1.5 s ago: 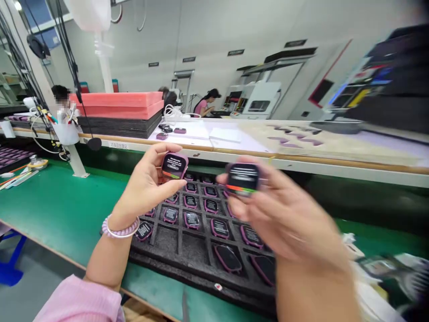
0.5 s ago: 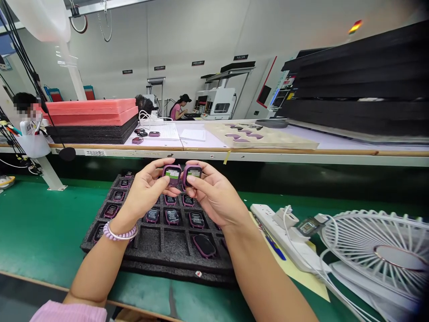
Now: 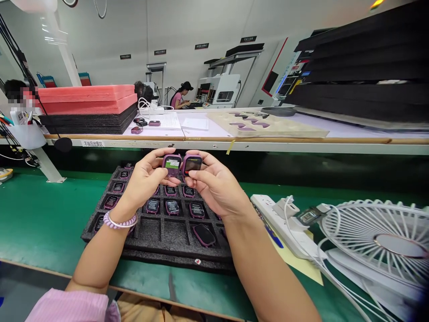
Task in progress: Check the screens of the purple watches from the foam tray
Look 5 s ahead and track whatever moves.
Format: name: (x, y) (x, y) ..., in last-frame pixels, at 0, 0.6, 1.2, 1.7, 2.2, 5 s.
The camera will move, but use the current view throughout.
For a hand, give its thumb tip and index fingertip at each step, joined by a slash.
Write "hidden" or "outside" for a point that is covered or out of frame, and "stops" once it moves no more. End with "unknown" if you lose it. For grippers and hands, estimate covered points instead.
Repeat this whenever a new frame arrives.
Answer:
purple smartwatch: (172, 165) (171, 165) (170, 162) (164, 160) (164, 160) (145, 152)
left hand: (168, 171)/(174, 150) (169, 169)/(173, 151) (168, 174)/(171, 147) (169, 171)/(164, 146) (172, 170)/(165, 150) (144, 152)/(150, 139)
right hand: (187, 173)/(188, 155) (186, 174)/(185, 156) (189, 177)/(186, 154) (188, 175)/(188, 152) (186, 173)/(187, 152) (202, 158)/(194, 155)

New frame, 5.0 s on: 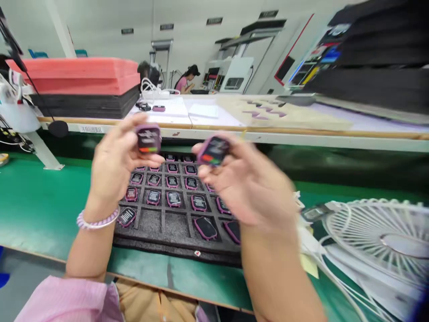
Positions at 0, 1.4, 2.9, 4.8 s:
purple smartwatch: (148, 139) (154, 222) stops
purple smartwatch: (214, 151) (174, 224) stops
left hand: (148, 139)/(154, 124) (163, 258)/(161, 239) outside/(176, 289) (125, 166)/(168, 189)
right hand: (218, 148)/(206, 144) (193, 180)/(165, 190) (190, 181)/(160, 184) (259, 203)/(234, 178)

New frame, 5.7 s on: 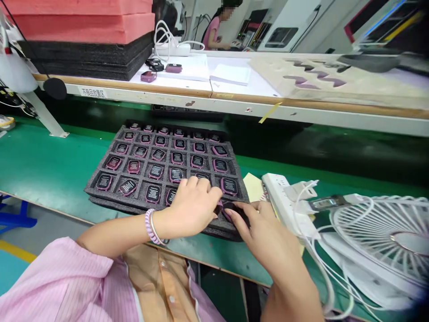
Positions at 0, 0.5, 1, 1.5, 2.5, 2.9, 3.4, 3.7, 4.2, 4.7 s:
purple smartwatch: (217, 208) (177, 173) (164, 138) (169, 136) (163, 131) stops
purple smartwatch: (231, 212) (237, 197) (185, 134) (185, 131) (192, 128) (196, 128) (198, 128) (198, 128) (191, 131) (190, 131)
left hand: (213, 209)/(211, 200) (186, 178)/(183, 171) (177, 148)/(178, 124) (175, 143)/(176, 121) (172, 138)/(173, 117) (172, 139)/(173, 118) (174, 137)/(174, 116) (174, 136)/(174, 116) (177, 135)/(175, 116) (177, 138)/(175, 117)
right hand: (232, 207)/(232, 206) (232, 188)/(228, 188) (193, 136)/(187, 121) (191, 134)/(187, 119) (204, 130)/(197, 114) (209, 128)/(205, 113) (206, 128)/(202, 115) (204, 128)/(203, 114) (195, 132)/(196, 117) (196, 132)/(196, 118)

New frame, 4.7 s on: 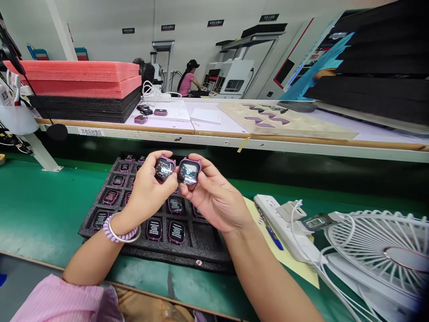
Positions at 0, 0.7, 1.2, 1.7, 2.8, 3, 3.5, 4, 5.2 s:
purple smartwatch: (164, 168) (165, 169) (167, 165) (171, 167) (173, 169) (173, 169) (174, 169) (162, 167) (164, 167)
left hand: (176, 174)/(172, 156) (175, 175)/(172, 157) (173, 163)/(168, 152) (172, 166)/(172, 156) (176, 174)/(175, 160) (177, 173)/(175, 160) (174, 177)/(176, 160) (176, 173)/(172, 157) (174, 172)/(171, 155)

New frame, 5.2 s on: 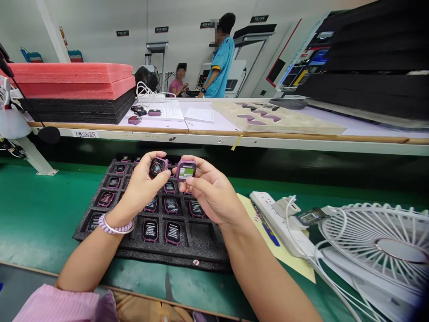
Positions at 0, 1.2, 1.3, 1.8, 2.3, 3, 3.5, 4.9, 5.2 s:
purple smartwatch: (158, 167) (158, 167) (158, 167) (158, 167) (164, 166) (169, 169) (157, 168) stops
left hand: (168, 172)/(165, 155) (168, 173)/(165, 155) (168, 172)/(165, 155) (166, 172)/(165, 156) (165, 163)/(161, 149) (168, 172)/(169, 158) (167, 174)/(166, 157) stops

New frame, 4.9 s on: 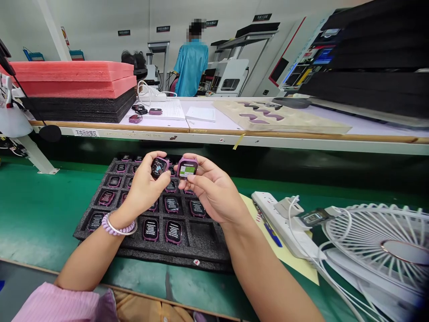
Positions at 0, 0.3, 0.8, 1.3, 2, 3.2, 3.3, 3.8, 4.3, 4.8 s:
purple smartwatch: (159, 167) (159, 168) (158, 167) (158, 167) (158, 167) (167, 167) (168, 167) (168, 168) (171, 168) (172, 170)
left hand: (168, 172)/(165, 155) (165, 173)/(165, 157) (165, 171)/(163, 156) (166, 172)/(164, 157) (166, 173)/(164, 157) (167, 169)/(168, 155) (168, 170)/(168, 156) (170, 171)/(168, 158) (172, 177)/(171, 158) (169, 173)/(173, 160)
right hand: (185, 177)/(183, 158) (185, 177)/(182, 158) (185, 178)/(183, 158) (183, 177)/(182, 158) (183, 177)/(181, 159) (191, 170)/(185, 157) (190, 170)/(185, 157) (188, 173)/(184, 157) (184, 179)/(184, 158) (186, 170)/(186, 159)

